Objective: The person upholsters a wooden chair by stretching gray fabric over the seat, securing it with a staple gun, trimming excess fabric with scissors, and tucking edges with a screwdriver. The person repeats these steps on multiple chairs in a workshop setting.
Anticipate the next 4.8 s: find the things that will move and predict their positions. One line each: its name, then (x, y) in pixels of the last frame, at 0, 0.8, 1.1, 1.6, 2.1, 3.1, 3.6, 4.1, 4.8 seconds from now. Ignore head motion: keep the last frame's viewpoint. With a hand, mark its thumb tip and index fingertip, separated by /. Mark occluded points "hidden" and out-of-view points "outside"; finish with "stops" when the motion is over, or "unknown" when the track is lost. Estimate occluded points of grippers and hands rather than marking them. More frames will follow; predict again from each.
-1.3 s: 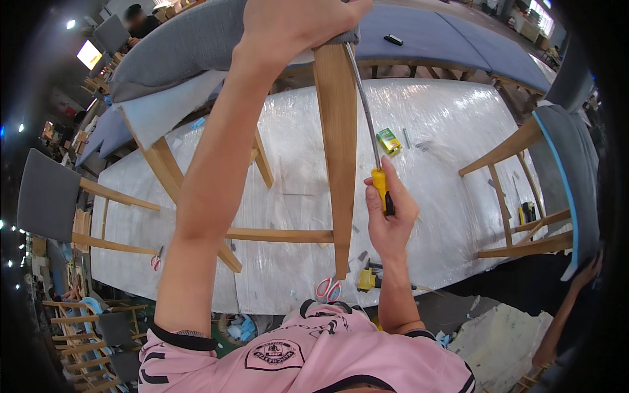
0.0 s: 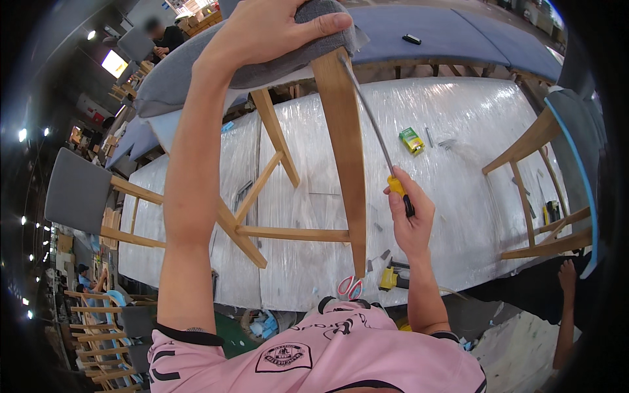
wooden chair with gray fabric seat: (280, 113) (291, 117) (295, 127) (297, 133) (269, 133) (285, 159) (285, 147) (287, 148) (268, 163)
long yellow-handled screwdriver: (384, 152) (406, 107) (411, 81) (460, 133) (395, 152) (385, 207) (382, 194) (377, 189) (380, 202)
left hand: (349, 17)/outside (355, 9)/(333, 10) (358, 17)/(333, 16) (354, 75)/(339, 13) (347, 40)/(337, 16) (345, 114)/(365, 81) (370, 69)/(363, 65) (347, 98)/(364, 75) (284, 103)/(304, 73)
right hand: (390, 193)/(394, 170) (417, 133)/(419, 118) (432, 99)/(430, 80) (446, 157)/(447, 141) (405, 204)/(400, 178) (380, 250)/(386, 230) (380, 241)/(385, 218) (376, 231)/(381, 207) (392, 244)/(384, 215)

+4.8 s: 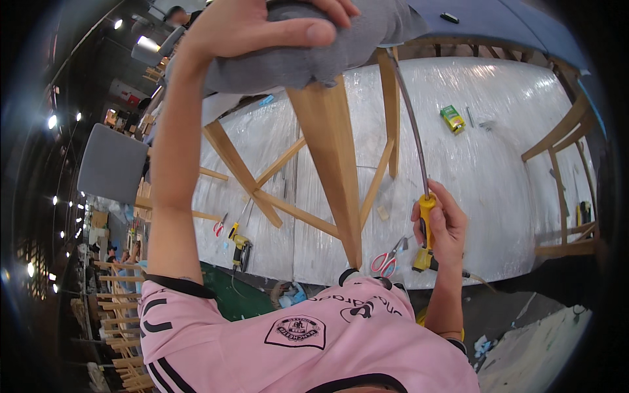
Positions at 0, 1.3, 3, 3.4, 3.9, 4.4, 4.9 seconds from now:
wooden chair with gray fabric seat: (310, 103) (226, 307) (251, 296) (252, 298) (254, 289) stops
long yellow-handled screwdriver: (422, 165) hidden hidden hidden (336, 355) hidden hidden
left hand: (325, 45)/(343, 21) (232, 330)/(244, 304) (269, 308)/(277, 311) (260, 303)/(269, 299) (280, 299)/(290, 287) (282, 306)/(296, 297) (287, 309)/(295, 312)
right hand: (432, 208)/(425, 178) (303, 309)/(308, 305) (289, 317)/(298, 299) (284, 309)/(284, 301) (287, 311)/(287, 305) (297, 310)/(303, 295) (302, 311)/(307, 297)

